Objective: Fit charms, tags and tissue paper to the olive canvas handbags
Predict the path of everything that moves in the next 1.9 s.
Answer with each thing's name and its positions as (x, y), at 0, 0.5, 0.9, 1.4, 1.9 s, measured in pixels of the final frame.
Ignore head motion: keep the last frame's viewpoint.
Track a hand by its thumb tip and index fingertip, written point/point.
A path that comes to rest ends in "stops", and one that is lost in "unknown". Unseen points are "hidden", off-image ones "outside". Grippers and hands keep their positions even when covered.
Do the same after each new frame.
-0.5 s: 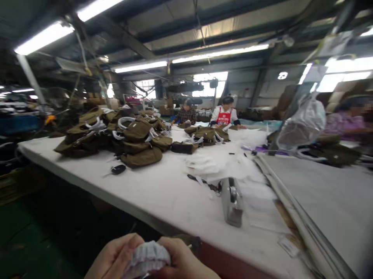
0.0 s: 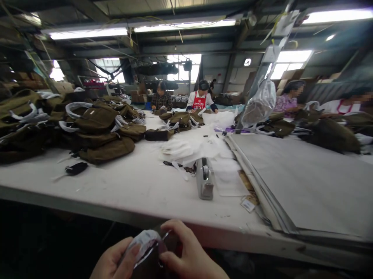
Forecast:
olive canvas handbag: (153, 262) (151, 252) (150, 246) (95, 273) outside
white serrated plastic tie: (178, 168) (178, 168) (178, 168) (171, 169) (115, 251)
right hand: (166, 259)/(161, 232) (203, 206)/(203, 212) (196, 211)/(196, 212) (173, 173)/(176, 172) (119, 261)/(130, 266)

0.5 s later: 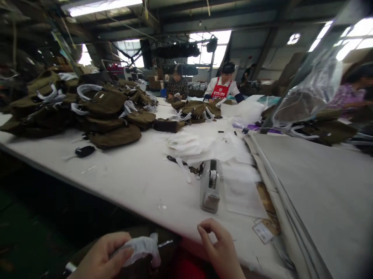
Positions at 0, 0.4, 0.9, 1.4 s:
olive canvas handbag: outside (122, 273) outside outside
white serrated plastic tie: (182, 167) (182, 167) (173, 168) (88, 261)
right hand: (200, 228)/(200, 235) (192, 229)/(192, 228) (174, 172)/(177, 172) outside

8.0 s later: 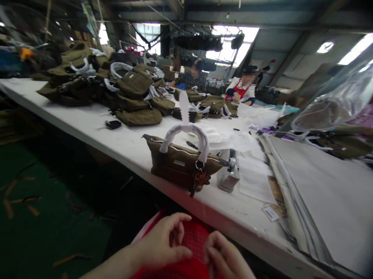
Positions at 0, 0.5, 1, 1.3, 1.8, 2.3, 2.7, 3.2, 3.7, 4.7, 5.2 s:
leopard-print bag charm: (200, 180) (200, 180) (200, 180) (196, 181) (190, 183) (186, 186) (186, 188) (189, 186) (186, 184) (188, 183) (191, 182)
left hand: (193, 255)/(191, 223) (172, 212)/(179, 216) (196, 213)/(197, 199) (197, 178)/(195, 171) (197, 176)/(194, 173) (192, 179)/(191, 175) (191, 181)/(192, 176) (191, 175)/(191, 176) (195, 178)/(193, 180) (188, 174)/(191, 178) (184, 160)/(186, 165)

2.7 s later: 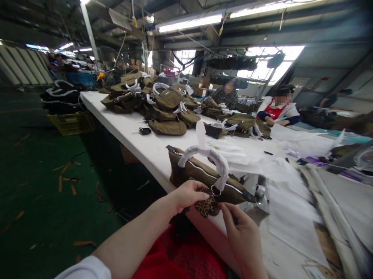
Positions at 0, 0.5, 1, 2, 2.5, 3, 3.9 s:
leopard-print bag charm: (206, 205) (209, 205) (206, 201) (208, 201) (212, 201) (210, 206) (210, 211)
left hand: (213, 200)/(213, 195) (213, 193)/(212, 195) (219, 198)/(215, 198) (210, 191)/(213, 196) (208, 177)/(209, 181) (208, 192)/(212, 197) (211, 198)/(213, 200)
right hand: (222, 206)/(217, 207) (215, 203)/(211, 212) (213, 202)/(209, 198) (213, 200)/(211, 206) (225, 198)/(226, 192) (218, 200)/(215, 198) (216, 199)/(214, 206)

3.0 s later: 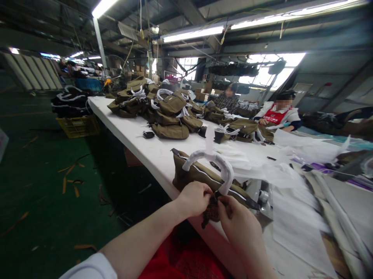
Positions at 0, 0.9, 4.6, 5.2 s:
leopard-print bag charm: (212, 209) (212, 214) (215, 220) (215, 220)
right hand: (220, 203)/(218, 201) (218, 202)/(217, 209) (230, 211)/(228, 213) (230, 211)/(228, 214)

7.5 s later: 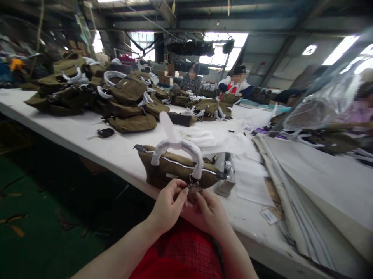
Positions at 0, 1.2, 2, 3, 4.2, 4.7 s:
leopard-print bag charm: (192, 195) (196, 193) (194, 188) (196, 204) (190, 222) (178, 224)
white tissue paper sheet: (252, 184) (242, 205) (149, 237) (182, 234) (192, 233) (180, 229)
left hand: (188, 188)/(187, 187) (203, 221)/(200, 199) (154, 188)/(159, 191) (184, 186)/(191, 183) (199, 201)/(200, 193) (193, 196)/(195, 195)
right hand: (196, 194)/(195, 205) (228, 221)/(226, 220) (187, 189)/(201, 172) (196, 207)/(199, 192) (213, 214)/(214, 226) (192, 195)/(189, 204)

